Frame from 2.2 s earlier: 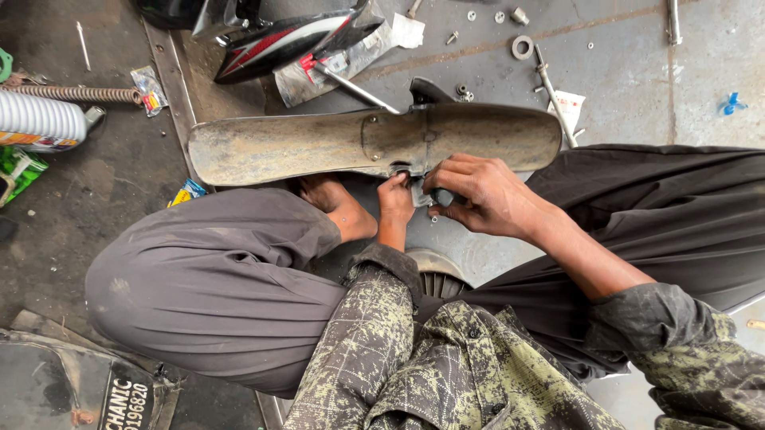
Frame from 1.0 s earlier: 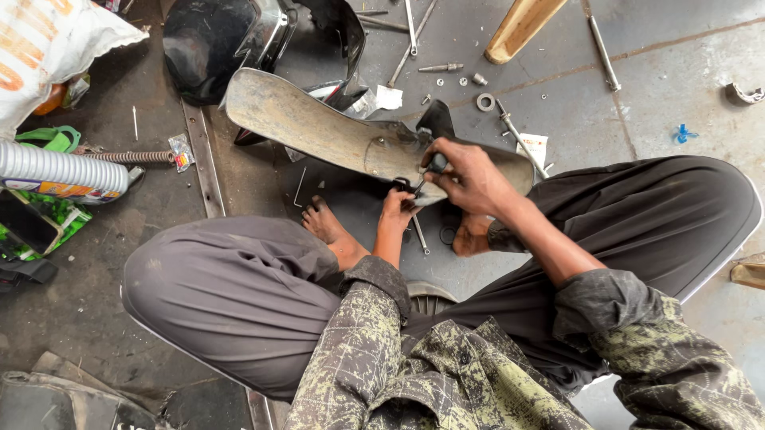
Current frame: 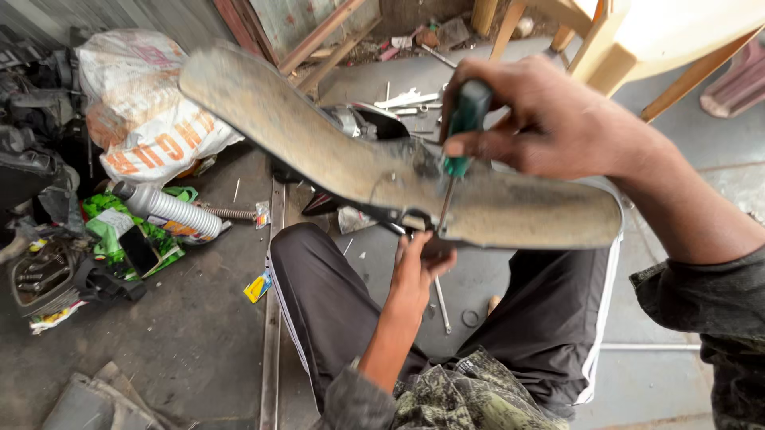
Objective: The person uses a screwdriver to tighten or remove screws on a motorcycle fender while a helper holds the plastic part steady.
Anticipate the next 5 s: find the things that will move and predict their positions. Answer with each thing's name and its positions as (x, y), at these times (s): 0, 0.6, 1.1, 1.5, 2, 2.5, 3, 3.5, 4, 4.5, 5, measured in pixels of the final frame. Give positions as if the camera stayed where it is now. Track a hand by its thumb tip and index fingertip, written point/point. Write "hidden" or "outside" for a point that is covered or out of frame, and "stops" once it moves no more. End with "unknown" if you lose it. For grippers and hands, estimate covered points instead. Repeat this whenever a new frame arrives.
dirty motorcycle front fender: (394, 185) (404, 263) (417, 293) (405, 289) (390, 318) stops
green-handled screwdriver: (459, 146) (415, 262) (361, 306) (327, 264) (323, 257) (336, 264) (317, 265) (324, 288) (332, 288) (327, 282) (324, 264)
left hand: (427, 232)/(426, 235) (396, 325)/(402, 301) (344, 313)/(376, 314) (336, 332)/(353, 304) (287, 322)/(271, 286) (343, 291)/(339, 259) (337, 313)/(302, 260) (321, 296)/(350, 258) (335, 304)/(340, 301) (336, 302)/(354, 263) (353, 283)/(336, 255)
right hand: (455, 141)/(460, 112) (408, 278)/(400, 246) (363, 350)/(354, 300) (313, 311)/(316, 260) (307, 298)/(316, 258) (310, 323)/(297, 235) (310, 248)/(308, 198) (319, 277)/(295, 249) (338, 315)/(289, 282) (317, 306)/(296, 256) (300, 255)/(309, 218)

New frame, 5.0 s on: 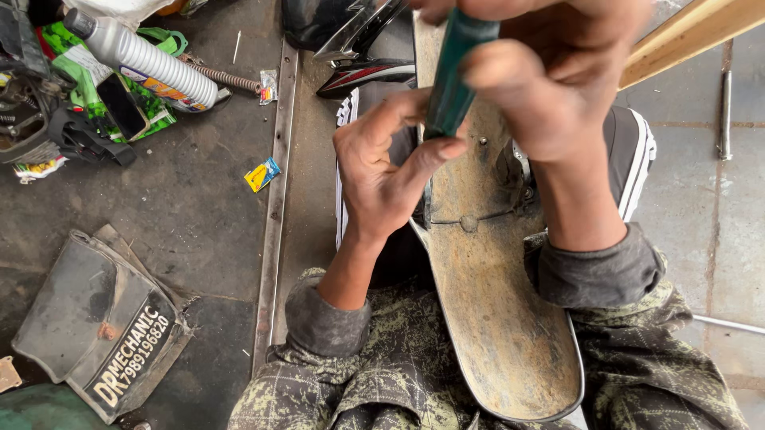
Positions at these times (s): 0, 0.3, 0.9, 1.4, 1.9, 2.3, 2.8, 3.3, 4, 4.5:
green-handled screwdriver: (451, 96) (436, 106) (423, 96) (403, 110) (403, 122) (410, 111) (427, 122) (406, 133) (397, 139) (425, 127)
left hand: (461, 139)/(449, 103) (414, 142)/(459, 133) (413, 143)/(455, 125) (398, 143)/(439, 116) (404, 143)/(421, 111) (384, 150)/(380, 98) (430, 167)/(426, 153) (415, 170)/(427, 175) (390, 157)/(408, 180) (391, 151)/(405, 182)
right hand: (454, 55)/(482, 7) (502, 79)/(471, 47) (454, 78)/(441, 47) (421, 62)/(391, 55) (392, 85)/(398, 39) (373, 76)/(421, 54) (483, 92)/(479, 137) (402, 11)/(386, 60) (356, 95)/(373, 151) (403, 88)/(432, 143)

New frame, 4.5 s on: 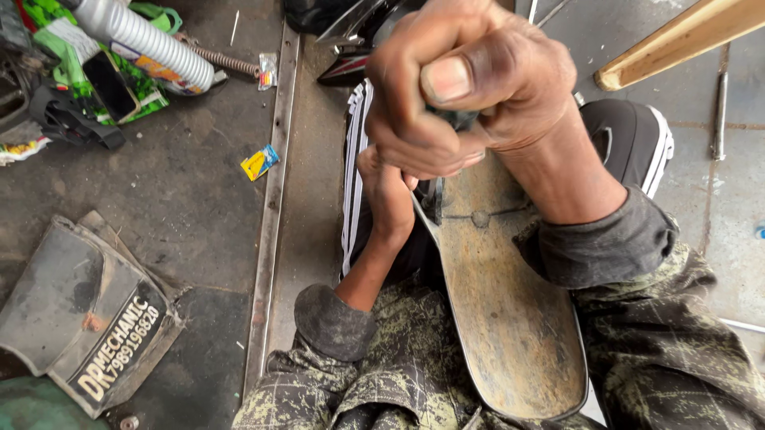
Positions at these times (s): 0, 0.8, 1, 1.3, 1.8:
green-handled screwdriver: (452, 119) (443, 135) (511, 110) (685, 115) (693, 119)
left hand: (398, 141)/(411, 173) (369, 139)/(391, 181) (459, 142)/(458, 133) (606, 161)/(610, 150) (625, 165)/(617, 157)
right hand: (433, 75)/(456, 136) (464, 4)/(429, 58) outside/(568, 46) outside outside

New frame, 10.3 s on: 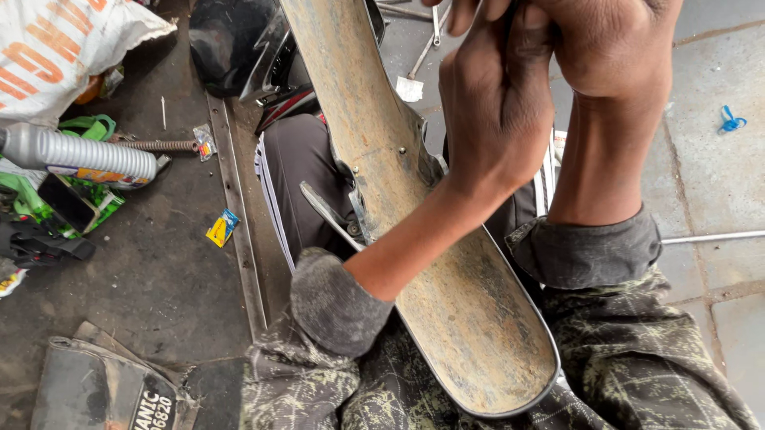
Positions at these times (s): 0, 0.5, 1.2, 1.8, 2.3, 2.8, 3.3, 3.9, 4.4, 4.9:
dirty motorcycle front fender: (400, 191) (400, 191) (400, 191) (408, 199) (400, 194) (404, 174) (405, 141) (431, 196) stops
green-handled screwdriver: hidden (533, 55) (545, 65) (522, 78) (533, 62) outside outside (525, 44) (557, 57) (507, 69)
left hand: (527, 22)/(542, 47) outside/(525, 66) (500, 94)/(478, 40) (352, 194)/(345, 176) (350, 187)/(338, 174) (358, 179)/(342, 164) (321, 109)/(318, 76) (356, 191)/(379, 133) (478, 137)/(453, 53) (485, 121)/(479, 122)
right hand: outside/(548, 2) outside/(566, 3) outside/(609, 25) outside/(599, 39) outside/(595, 33) outside (731, 14)/(636, 64) outside outside/(567, 41) outside/(558, 4)

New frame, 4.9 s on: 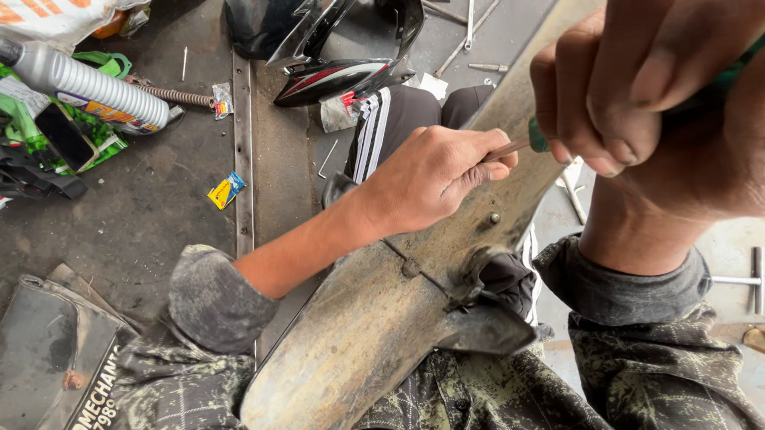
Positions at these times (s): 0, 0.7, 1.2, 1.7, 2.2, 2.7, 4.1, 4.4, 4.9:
green-handled screwdriver: (550, 135) (556, 106) (551, 118) (560, 118) (514, 98) (502, 110) (524, 74) (487, 148) (510, 179)
left hand: (510, 172)/(502, 169) (499, 167)/(489, 163) (499, 171)/(499, 154) (494, 172)/(497, 160) (494, 169)/(492, 162) (499, 184)/(470, 102) (503, 138)/(518, 93) (474, 165)/(488, 140) (460, 176)/(475, 171)
right hand: outside/(628, 101) (584, 71)/(532, 103) (567, 105)/(524, 121) (571, 108)/(528, 126) (590, 119)/(488, 80) (498, 148)/(482, 48) (485, 48)/(488, 4) (475, 147)/(458, 112) (456, 132)/(458, 105)

